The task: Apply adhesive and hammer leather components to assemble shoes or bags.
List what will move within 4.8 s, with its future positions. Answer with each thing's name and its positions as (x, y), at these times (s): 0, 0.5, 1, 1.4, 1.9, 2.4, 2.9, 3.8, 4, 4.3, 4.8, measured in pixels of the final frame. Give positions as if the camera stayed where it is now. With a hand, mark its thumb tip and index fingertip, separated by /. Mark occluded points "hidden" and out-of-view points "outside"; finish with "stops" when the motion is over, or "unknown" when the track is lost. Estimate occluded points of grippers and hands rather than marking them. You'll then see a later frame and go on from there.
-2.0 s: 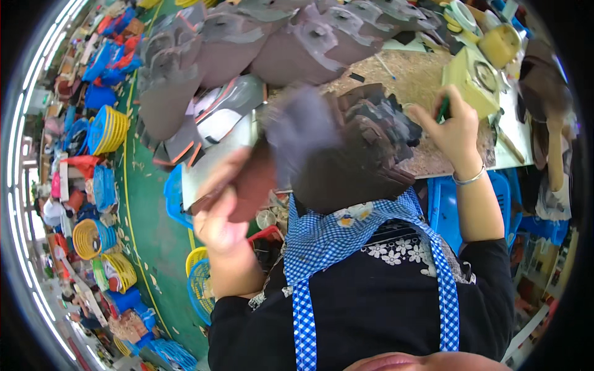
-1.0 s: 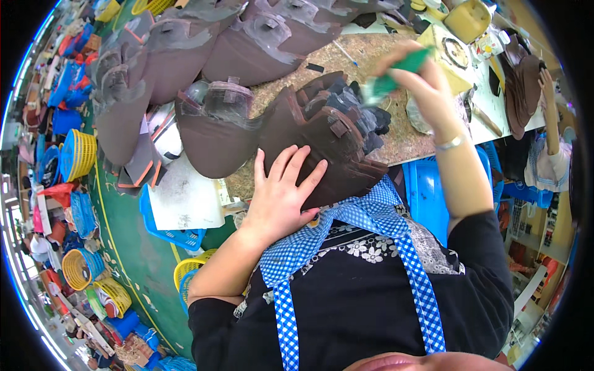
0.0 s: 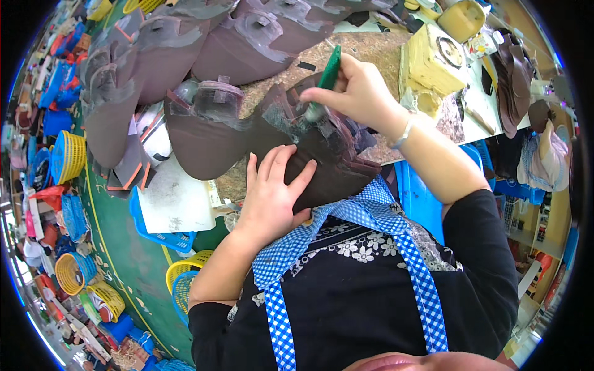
green glue brush: (326, 83) (369, 172) (383, 114) (378, 107) (359, 66) (399, 138) (442, 99) (265, 67) (268, 66) (339, 84) (342, 92)
brown leather shoe upper: (311, 156) (311, 156) (311, 156) (311, 156) (311, 156) (179, 157) (198, 163) stops
left hand: (301, 211)/(316, 164) (302, 209)/(309, 166) (307, 209)/(313, 164) (312, 210)/(314, 165) (308, 209)/(312, 165) (196, 214)/(174, 180) (280, 196)/(287, 170) (304, 213)/(319, 171) unknown
right hand: (307, 115)/(328, 95) (348, 178)/(367, 161) (357, 122)/(376, 111) (357, 111)/(370, 100) (342, 68)/(349, 59) (377, 137)/(382, 128) (429, 98)/(441, 102) (267, 81)/(258, 75) (266, 91)/(265, 83) (318, 114)/(341, 90) (332, 105)/(346, 87)

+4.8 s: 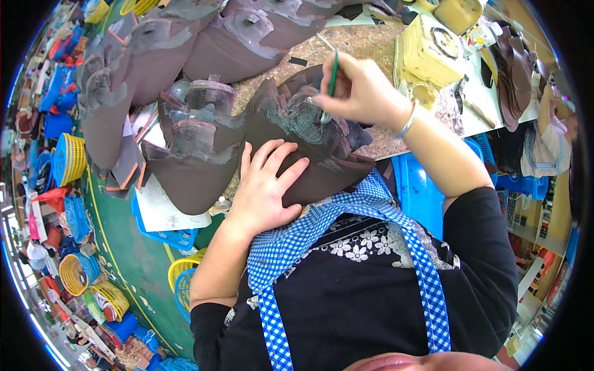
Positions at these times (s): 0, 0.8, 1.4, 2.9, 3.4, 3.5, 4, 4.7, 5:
green glue brush: (331, 85) (364, 101) (376, 102) (457, 108) (456, 111) (441, 102) (254, 62) (314, 83) (331, 79)
brown leather shoe upper: (304, 148) (304, 148) (304, 148) (128, 30) (122, 38) stops
left hand: (294, 204)/(306, 163) (290, 203)/(303, 162) (296, 207)/(306, 166) (132, 48)/(120, 32) (299, 209)/(310, 170) (300, 209)/(310, 167) (301, 205)/(312, 164) (301, 205)/(307, 160) (302, 204)/(308, 160)
right hand: (321, 99)/(335, 80) (355, 101)/(369, 95) (354, 104)/(368, 97) (443, 102)/(452, 102) (454, 93)/(455, 98) (435, 88)/(437, 90) (252, 82)/(243, 74) (297, 122)/(321, 93) (315, 106)/(334, 85)

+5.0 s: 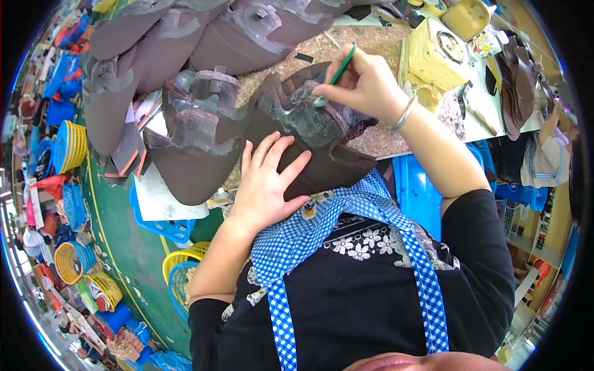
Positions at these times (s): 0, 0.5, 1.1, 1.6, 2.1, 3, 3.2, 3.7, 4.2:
green glue brush: (337, 75) (366, 115) (378, 106) (356, 154) (409, 132) (456, 117) (414, 77) (256, 83) (332, 95)
brown leather shoe upper: (306, 144) (306, 144) (306, 144) (227, 70) (104, 38) (99, 59) stops
left hand: (301, 199)/(310, 155) (298, 199)/(305, 155) (301, 200)/(309, 156) (211, 114)/(188, 86) (88, 74)/(85, 51) (293, 203)/(307, 162) (294, 203)/(309, 166) stops
right hand: (319, 101)/(339, 81) (354, 126)/(371, 110) (352, 111)/(370, 99) (365, 154)/(350, 137) (391, 125)/(394, 120) (459, 96)/(457, 102) (409, 68)/(409, 65) (261, 87)/(251, 80) (314, 113)/(335, 88)

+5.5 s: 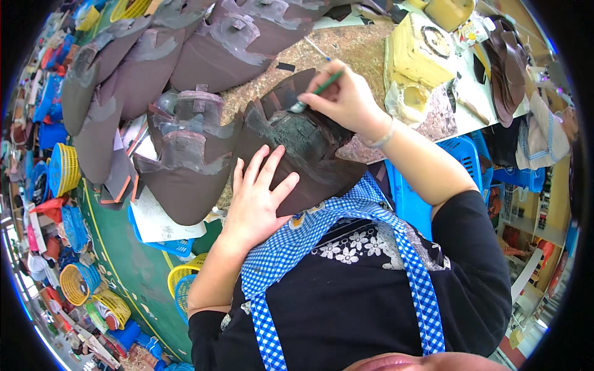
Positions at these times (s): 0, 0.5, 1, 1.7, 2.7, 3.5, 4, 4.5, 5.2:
green glue brush: (320, 89) (356, 83) (368, 151) (449, 95) (259, 91) (304, 99) (365, 168) (346, 110) (361, 173)
brown leather shoe upper: (297, 160) (297, 160) (118, 145) (74, 111) (88, 152) stops
brown leather shoe upper: hidden hidden (290, 168) (290, 168) (290, 168) (290, 168) (290, 168) (290, 168) (264, 124)
left hand: (289, 214)/(295, 178) (287, 214)/(296, 177) (141, 190)/(122, 160) (89, 129)/(66, 126) (287, 219)/(311, 182) (287, 215)/(305, 179) (289, 215)/(305, 178) (291, 214)/(307, 178) (264, 168)/(262, 128)
right hand: (309, 100)/(329, 83) (339, 91)/(357, 78) (360, 141)/(354, 138) (445, 89)/(451, 90) (263, 94)/(254, 84) (291, 133)/(312, 105) (347, 176)/(361, 158) (329, 116)/(350, 100) (373, 160)/(358, 147)

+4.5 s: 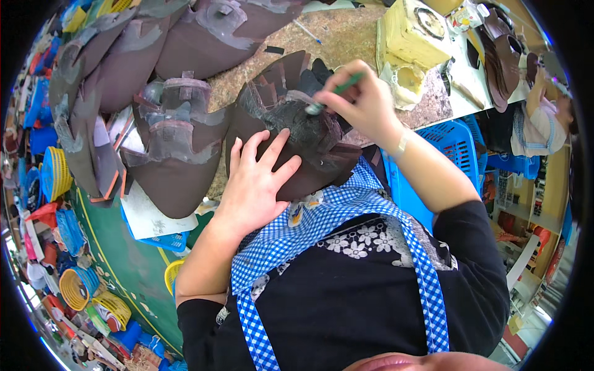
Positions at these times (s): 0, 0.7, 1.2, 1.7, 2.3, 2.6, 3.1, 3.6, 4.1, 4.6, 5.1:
green glue brush: (336, 91) (353, 155) (385, 117) (411, 79) (315, 49) (231, 66) (312, 85) (309, 96) (358, 120) (352, 85) (356, 31)
brown leather shoe upper: (290, 147) (246, 108) (150, 169) (159, 177) stops
left hand: (282, 200)/(297, 162) (252, 151)/(249, 110) (187, 196)/(162, 175) (249, 179)/(235, 155) (289, 200)/(290, 153) (293, 199)/(293, 155) (290, 197)/(291, 153) (288, 195)/(288, 152) (286, 195)/(288, 151) (289, 196)/(292, 152) (280, 189)/(285, 148)
right hand: (318, 98)/(340, 82) (366, 142)/(349, 129) (362, 109)/(370, 107) (413, 71)/(425, 72) (308, 59)/(301, 43) (238, 79)/(224, 71) (297, 113)/(313, 81) (295, 121)/(313, 95) (335, 120)/(349, 104) (331, 100)/(346, 83) (336, 33)/(346, 25)

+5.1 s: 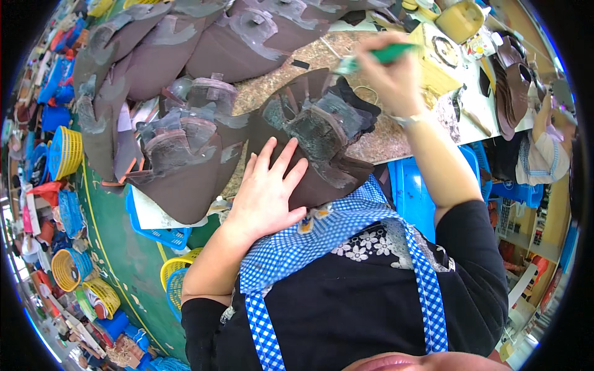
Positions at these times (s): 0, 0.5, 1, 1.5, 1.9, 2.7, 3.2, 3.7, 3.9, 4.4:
green glue brush: (379, 57) (409, 129) (439, 106) (405, 84) (267, 69) (313, 104) (368, 159) (339, 95) (348, 99) (350, 173)
brown leather shoe upper: (308, 156) (141, 16) (160, 41) stops
brown leather shoe upper: hidden (306, 159) (306, 159) (306, 159) (306, 159) (306, 159) (306, 159) (306, 159) (306, 159) (266, 107)
left hand: (293, 198)/(303, 159) (141, 36)/outside (278, 141)/(282, 107) (296, 201)/(301, 173) (300, 211)/(309, 167) (302, 207)/(307, 165) (300, 207)/(305, 165) (302, 207)/(308, 165) (302, 207)/(307, 165) (246, 146)/(248, 108)
right hand: (361, 57)/(371, 50) (381, 131)/(387, 130) (428, 105)/(437, 106) (399, 78)/(399, 68) (267, 83)/(256, 72) (306, 132)/(321, 109) (355, 170)/(364, 152) (323, 103)/(339, 88) (335, 107)/(348, 93) (362, 169)/(352, 156)

